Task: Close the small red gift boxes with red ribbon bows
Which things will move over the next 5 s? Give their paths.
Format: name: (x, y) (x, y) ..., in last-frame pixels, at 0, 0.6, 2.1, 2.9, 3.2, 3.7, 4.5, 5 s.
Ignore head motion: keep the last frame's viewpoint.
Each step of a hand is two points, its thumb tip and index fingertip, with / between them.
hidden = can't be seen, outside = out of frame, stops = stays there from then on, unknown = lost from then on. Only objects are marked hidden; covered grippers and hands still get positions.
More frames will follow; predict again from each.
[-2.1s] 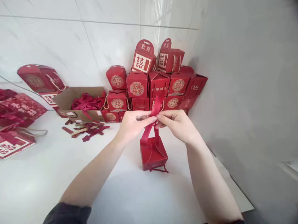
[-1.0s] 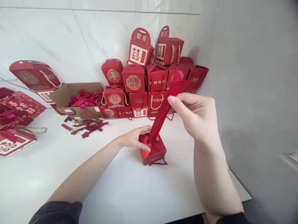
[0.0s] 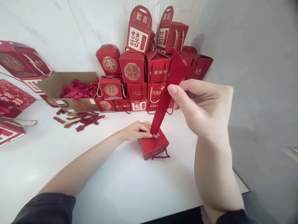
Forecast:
red satin ribbon: (167, 95) (154, 129) (166, 122) (143, 142) (146, 139) (149, 135) (151, 136) (154, 137)
left hand: (152, 136)/(157, 137) (154, 139)/(157, 140) (154, 137)/(158, 137) (156, 134)/(159, 137) (155, 140)/(154, 141) (155, 139)/(152, 143) (152, 137)/(154, 137) (154, 138)/(155, 139)
right hand: (172, 86)/(174, 106) (161, 113)/(160, 122) (181, 113)/(179, 115) (120, 168)/(120, 176) (122, 172)/(117, 166) (158, 125)/(153, 130) (161, 143)/(161, 144) (162, 130)/(162, 131)

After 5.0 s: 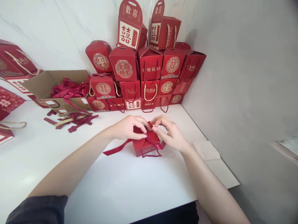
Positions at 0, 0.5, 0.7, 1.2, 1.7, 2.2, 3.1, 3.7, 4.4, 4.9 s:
red satin ribbon: (147, 136) (148, 141) (148, 141) (149, 142) (148, 142) (148, 141) (148, 140) (147, 140) (157, 128) (155, 132)
right hand: (154, 129)/(154, 131) (150, 132)/(147, 132) (151, 132)/(149, 132) (151, 132)/(148, 134) (153, 131)/(150, 132) (156, 130)/(152, 134) (155, 134)/(152, 130) (158, 131)/(154, 127) (183, 122)/(178, 118) (161, 122)/(164, 137)

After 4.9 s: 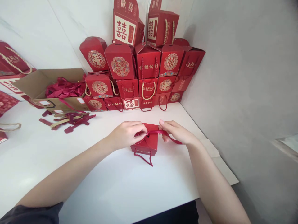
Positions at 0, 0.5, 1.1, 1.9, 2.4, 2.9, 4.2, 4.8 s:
red satin ribbon: (154, 132) (147, 133) (146, 133) (144, 135) (144, 135) (143, 135) (140, 134) (144, 133)
left hand: (145, 133)/(145, 135) (143, 135)/(135, 134) (137, 134)/(128, 134) (130, 133)/(127, 135) (138, 131)/(138, 132) (126, 139)/(124, 142) (145, 140)/(147, 136) (146, 130)/(140, 129)
right hand: (160, 121)/(162, 137) (156, 133)/(160, 137) (160, 132)/(167, 136) (157, 134)/(161, 139) (156, 134)/(160, 138) (157, 134)/(161, 139) (147, 134)/(140, 132) (150, 125)/(150, 128)

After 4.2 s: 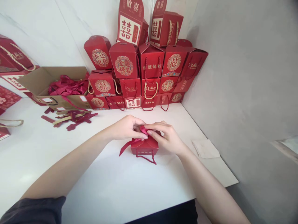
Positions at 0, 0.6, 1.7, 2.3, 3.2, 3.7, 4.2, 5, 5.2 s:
small red gift box with cord handles: (145, 141) (145, 139) (144, 140) (145, 139) (144, 136) (147, 135) stops
left hand: (148, 139)/(149, 135) (149, 129)/(142, 128) (145, 134)/(146, 130) (143, 129)/(147, 131) (138, 129)/(132, 131) (139, 129)/(142, 126) (140, 133)/(140, 130) (137, 126)/(138, 128) (139, 125)/(136, 129)
right hand: (149, 132)/(143, 131) (153, 124)/(152, 126) (154, 132)/(149, 136) (149, 130)/(145, 129) (157, 129)/(159, 132) (157, 125)/(153, 124) (155, 128)/(156, 129) stops

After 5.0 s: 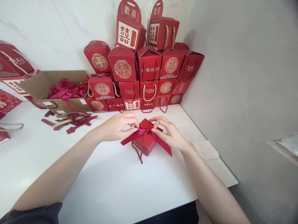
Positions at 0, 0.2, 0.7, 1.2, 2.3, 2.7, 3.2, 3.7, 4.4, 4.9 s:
red satin ribbon: (145, 132) (145, 132) (146, 134) (147, 132) (147, 131) (148, 132) (152, 132) (150, 133) (148, 132) (147, 133)
left hand: (136, 128)/(137, 130) (138, 127)/(135, 131) (145, 128)/(134, 133) (144, 124)/(132, 131) (144, 125)/(131, 130) (146, 124)/(135, 131) (151, 132)/(137, 133) (152, 136)/(135, 131) (147, 137)/(136, 130) (143, 128)/(133, 129)
right hand: (154, 130)/(155, 131) (154, 128)/(156, 131) (151, 133)/(154, 137) (155, 125)/(160, 133) (156, 128)/(162, 135) (157, 134)/(167, 141) (169, 124)/(165, 125) (154, 129)/(155, 134) (157, 126)/(159, 136) (159, 126)/(161, 134)

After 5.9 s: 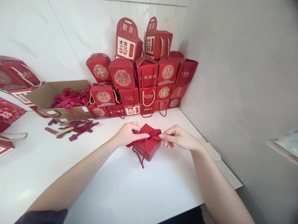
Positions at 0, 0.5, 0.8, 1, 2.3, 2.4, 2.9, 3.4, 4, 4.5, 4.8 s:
small red gift box with cord handles: (148, 142) (147, 144) (148, 143) (147, 143) (144, 142) (147, 142) (149, 147) (149, 147) (147, 147) (123, 156) (122, 161)
red satin ribbon: (149, 136) (148, 139) (152, 139) (150, 139) (144, 138) (147, 136) (149, 141) (150, 141) (149, 138) (123, 153) (114, 163)
right hand: (160, 136)/(166, 148) (162, 153)/(164, 162) (161, 158)/(163, 163) (171, 138)/(169, 139) (151, 146)/(147, 146) (157, 127)/(152, 127) (154, 134)/(161, 143) (155, 133)/(160, 140) (160, 125)/(158, 129) (159, 135)/(151, 150) (154, 136)/(150, 149)

